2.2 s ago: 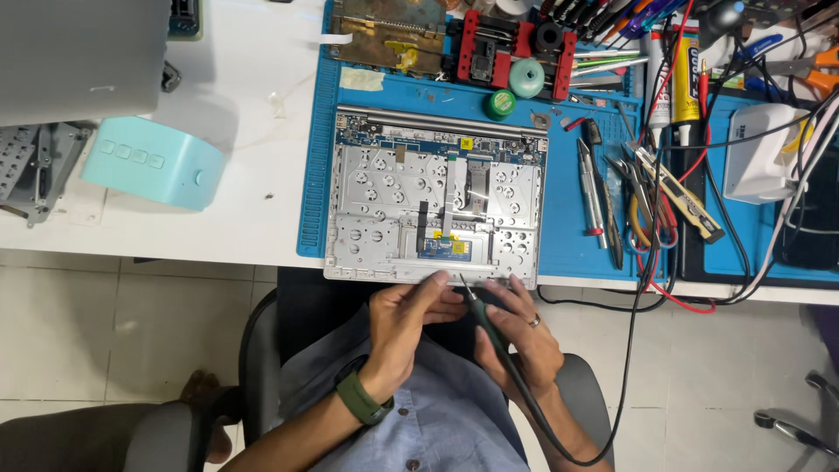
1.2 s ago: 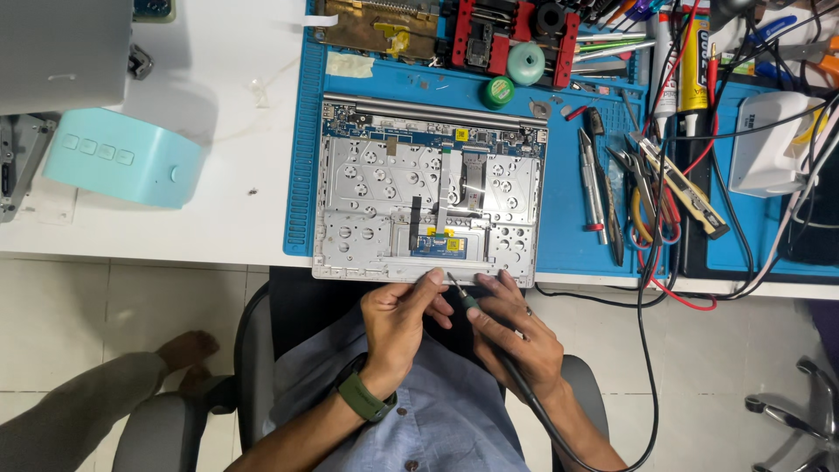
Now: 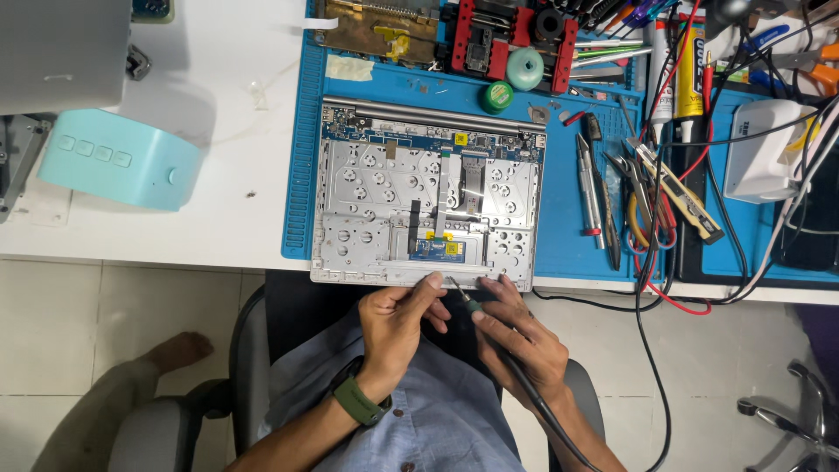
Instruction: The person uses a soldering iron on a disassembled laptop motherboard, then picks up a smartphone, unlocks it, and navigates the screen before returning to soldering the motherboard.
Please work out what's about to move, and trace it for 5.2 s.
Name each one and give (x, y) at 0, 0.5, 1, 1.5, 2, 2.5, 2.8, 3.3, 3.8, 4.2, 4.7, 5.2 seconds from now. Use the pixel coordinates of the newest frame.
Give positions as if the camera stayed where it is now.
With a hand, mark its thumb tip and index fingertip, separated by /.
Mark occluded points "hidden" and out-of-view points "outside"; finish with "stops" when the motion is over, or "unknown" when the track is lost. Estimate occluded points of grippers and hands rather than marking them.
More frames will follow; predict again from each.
right hand: (477, 339)/(476, 325) (477, 342)/(471, 329) (493, 337)/(496, 326) (483, 330)/(485, 316) stops

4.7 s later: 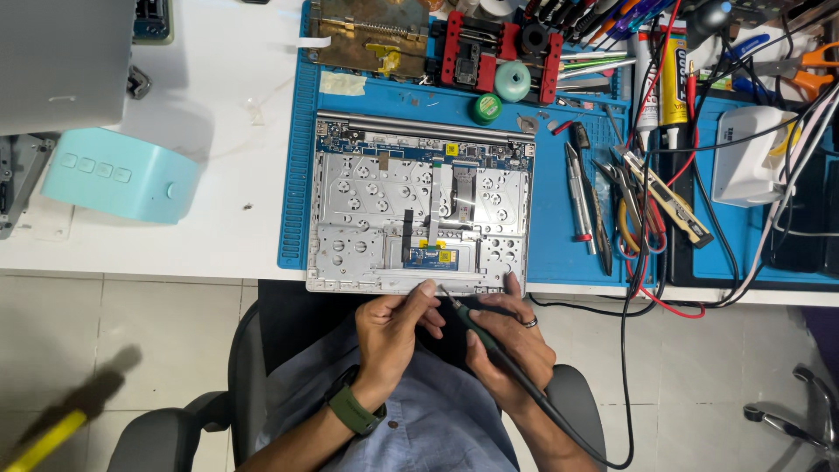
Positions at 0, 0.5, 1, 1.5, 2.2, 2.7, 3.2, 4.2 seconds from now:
left hand: (432, 292)/(441, 314) (432, 294)/(441, 316) (432, 293)/(440, 316) (432, 294)/(440, 314) (432, 293)/(441, 316) (433, 294)/(440, 316) (433, 294)/(440, 315) (405, 293)/(413, 310)
right hand: (473, 339)/(474, 326) (476, 338)/(477, 324) (471, 339)/(474, 325) (468, 340)/(472, 326) (472, 337)/(474, 325) (473, 335)/(475, 323) (476, 336)/(478, 324) (454, 336)/(456, 326)

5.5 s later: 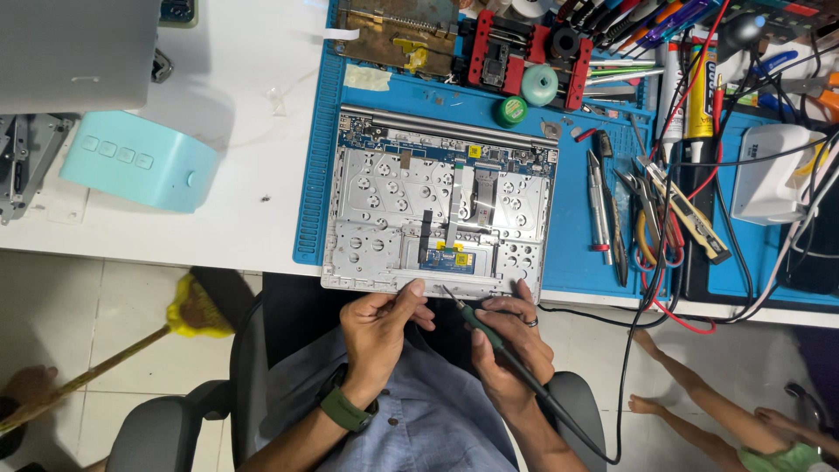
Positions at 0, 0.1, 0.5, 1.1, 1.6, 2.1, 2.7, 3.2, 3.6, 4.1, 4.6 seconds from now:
right hand: (477, 337)/(479, 324) (476, 337)/(478, 326) (473, 338)/(475, 327) (468, 341)/(462, 336) (468, 339)/(461, 336) (472, 339)/(468, 335) (467, 340)/(468, 333) (466, 342)/(466, 334) (476, 339)/(477, 329) stops

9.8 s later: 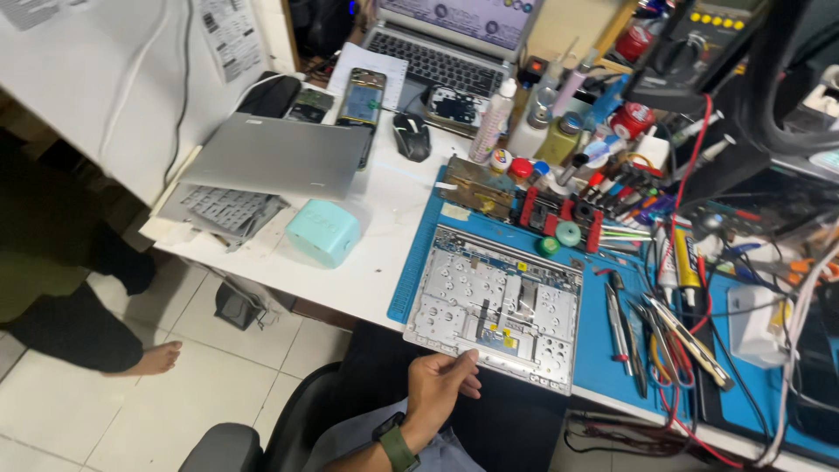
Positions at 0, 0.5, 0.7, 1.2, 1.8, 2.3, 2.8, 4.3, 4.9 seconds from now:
black smartphone in clear case: hidden hidden hidden (525, 365) (549, 312) (549, 314) (535, 317) (525, 314) (521, 315)
left hand: (477, 358)/(480, 384) (477, 357)/(478, 383) (476, 357)/(479, 386) (460, 308)/(560, 330) (493, 300)/(560, 299) (505, 287)/(590, 302) (486, 297)/(564, 308) (476, 296)/(546, 301) (474, 291)/(547, 297)

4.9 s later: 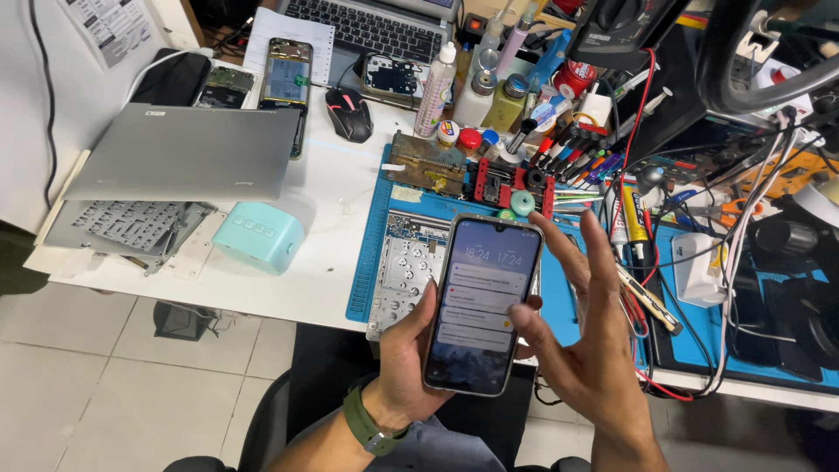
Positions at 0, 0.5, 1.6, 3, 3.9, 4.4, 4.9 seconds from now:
black smartphone in clear case: (482, 305) (427, 307) (287, 312) (342, 300) (366, 293) (356, 291) (363, 289)
left hand: (430, 288)/(507, 281) (367, 299)/(465, 278) (211, 318)/(332, 277) (279, 302)/(355, 276) (304, 287)/(396, 249) (292, 287)/(381, 243) (300, 290)/(388, 257)
right hand: (521, 319)/(590, 226) (500, 263)/(537, 188) (317, 443)/(296, 411) (347, 408)/(336, 349) (430, 352)/(422, 323) (438, 346)/(433, 318) (377, 409)/(440, 275)

